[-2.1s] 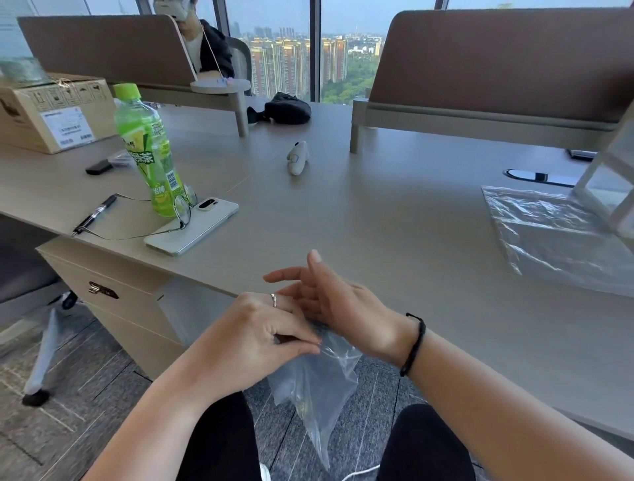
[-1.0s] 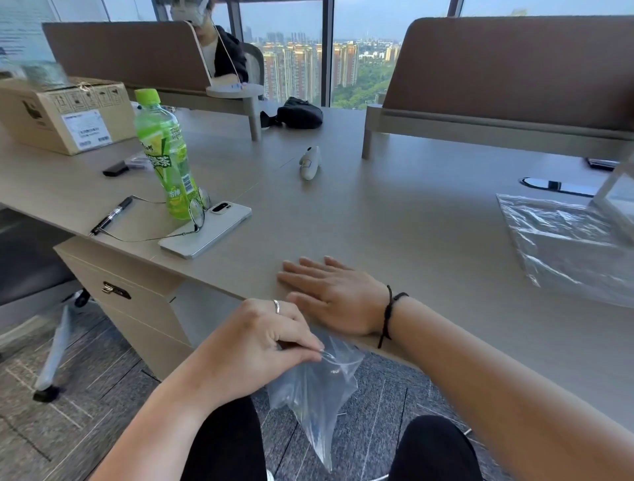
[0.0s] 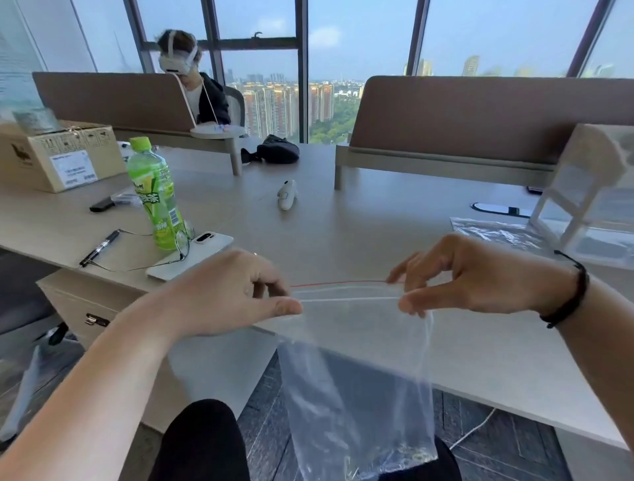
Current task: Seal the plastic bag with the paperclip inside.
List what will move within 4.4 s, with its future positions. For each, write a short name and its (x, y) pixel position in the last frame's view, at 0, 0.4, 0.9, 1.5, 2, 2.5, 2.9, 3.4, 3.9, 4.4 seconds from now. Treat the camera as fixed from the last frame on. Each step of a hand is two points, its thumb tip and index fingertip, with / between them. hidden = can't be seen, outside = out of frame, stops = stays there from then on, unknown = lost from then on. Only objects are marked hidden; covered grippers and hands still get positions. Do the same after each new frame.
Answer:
clear zip bag with paperclips: (357, 382) (398, 290) (387, 288) stops
left hand: (304, 307)/(286, 308) (353, 193)/(354, 187) (362, 194)/(366, 185) (389, 264)/(385, 240) (394, 264)/(374, 238) (399, 239)/(400, 227) (399, 244)/(398, 230) (394, 242)/(398, 229) (393, 243)/(399, 227) (394, 245)/(394, 229)
right hand: (397, 306)/(420, 318) (480, 214)/(491, 228) (434, 206)/(445, 208) (391, 259)/(387, 245) (391, 262)/(396, 243) (399, 254)/(395, 246) (405, 233)/(400, 243) (394, 233)/(393, 244) (391, 234)/(396, 246) (384, 231)/(389, 241)

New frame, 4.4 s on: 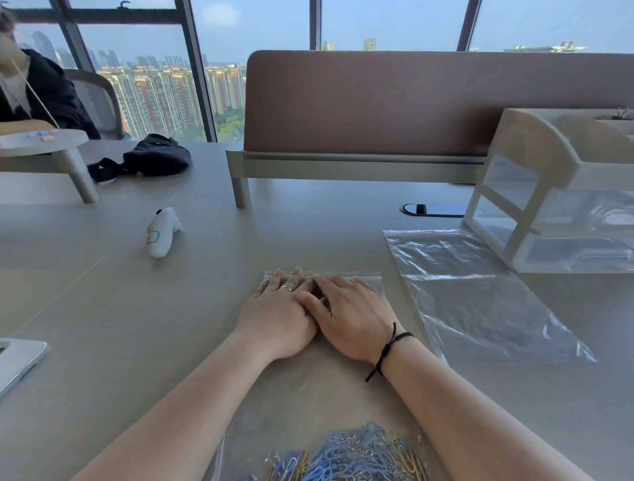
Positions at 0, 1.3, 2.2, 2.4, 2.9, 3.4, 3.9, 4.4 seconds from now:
clear zip bag with paperclips: (322, 371) (321, 368) (321, 368) (319, 368) (321, 367) (323, 371) (326, 377) (308, 310)
left hand: (319, 299)/(317, 269) (324, 302)/(319, 268) (269, 274)/(269, 279) (268, 276)/(268, 283) (325, 315)/(316, 278) (309, 315)/(305, 288) (321, 401)/(319, 342) (300, 324)/(298, 286)
right hand: (301, 291)/(312, 291) (304, 287)/(318, 284) (357, 277)/(379, 287) (355, 282)/(378, 285) (320, 307)/(327, 279) (326, 328)/(334, 293) (326, 415)/(326, 349) (301, 330)/(303, 290)

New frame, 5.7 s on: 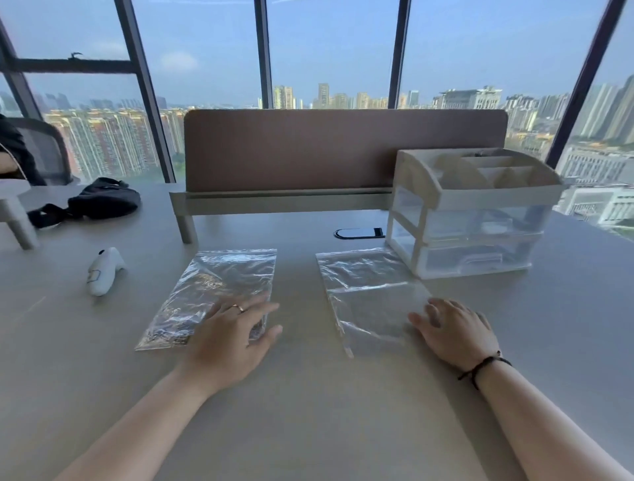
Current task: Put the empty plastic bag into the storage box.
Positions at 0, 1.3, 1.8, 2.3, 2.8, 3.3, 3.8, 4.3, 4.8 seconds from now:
empty clear zip bag: (371, 296) (362, 298) (366, 305) (353, 313) (368, 313) (366, 312) (381, 292) (389, 365) (371, 361)
left hand: (278, 326)/(277, 305) (325, 328)/(329, 307) (314, 298)/(320, 310) (333, 306)/(311, 287) (320, 309)/(297, 275) (313, 311)/(311, 286) (327, 284)/(335, 269) (332, 285)/(320, 272) (315, 310)/(313, 293)
right hand: (412, 312)/(423, 312) (406, 310)/(397, 308) (409, 299)/(406, 299) (394, 311)/(397, 302) (416, 311)/(421, 288) (411, 305)/(421, 289) (432, 271)/(431, 262) (418, 273)/(418, 269) (406, 306)/(410, 296)

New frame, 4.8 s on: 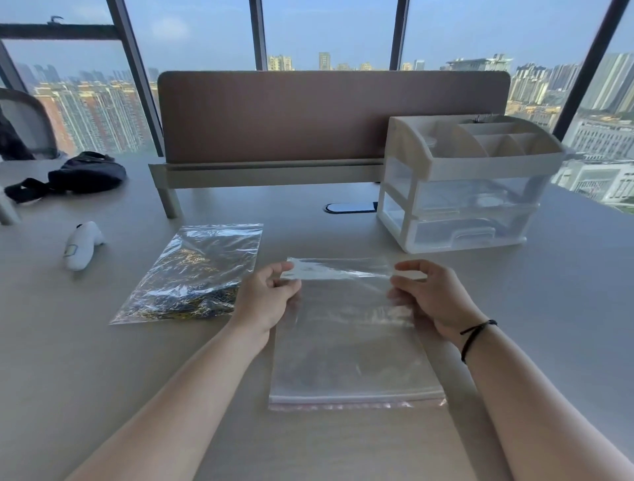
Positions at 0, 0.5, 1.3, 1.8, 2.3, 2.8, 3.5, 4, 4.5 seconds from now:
empty clear zip bag: (352, 335) (357, 337) (351, 334) (350, 299) (357, 290) (385, 318) (402, 303) (453, 235) (496, 242)
clear plastic storage drawer: (469, 232) (469, 232) (469, 232) (469, 232) (469, 232) (469, 232) (471, 232) (512, 249) (512, 270)
left hand: (297, 285)/(295, 267) (296, 282)/(295, 273) (299, 291)/(300, 278) (295, 252)/(290, 255) (292, 218)/(290, 239) (352, 290)/(358, 278) (363, 285)/(374, 266) (406, 233)/(416, 201) (473, 234)/(480, 217)
right hand: (390, 280)/(395, 271) (393, 282)/(393, 272) (400, 291)/(395, 276) (412, 248)/(409, 249) (429, 224)/(423, 243) (426, 271)/(425, 285) (499, 222)/(469, 236) (541, 243)/(493, 250) (567, 274)/(511, 276)

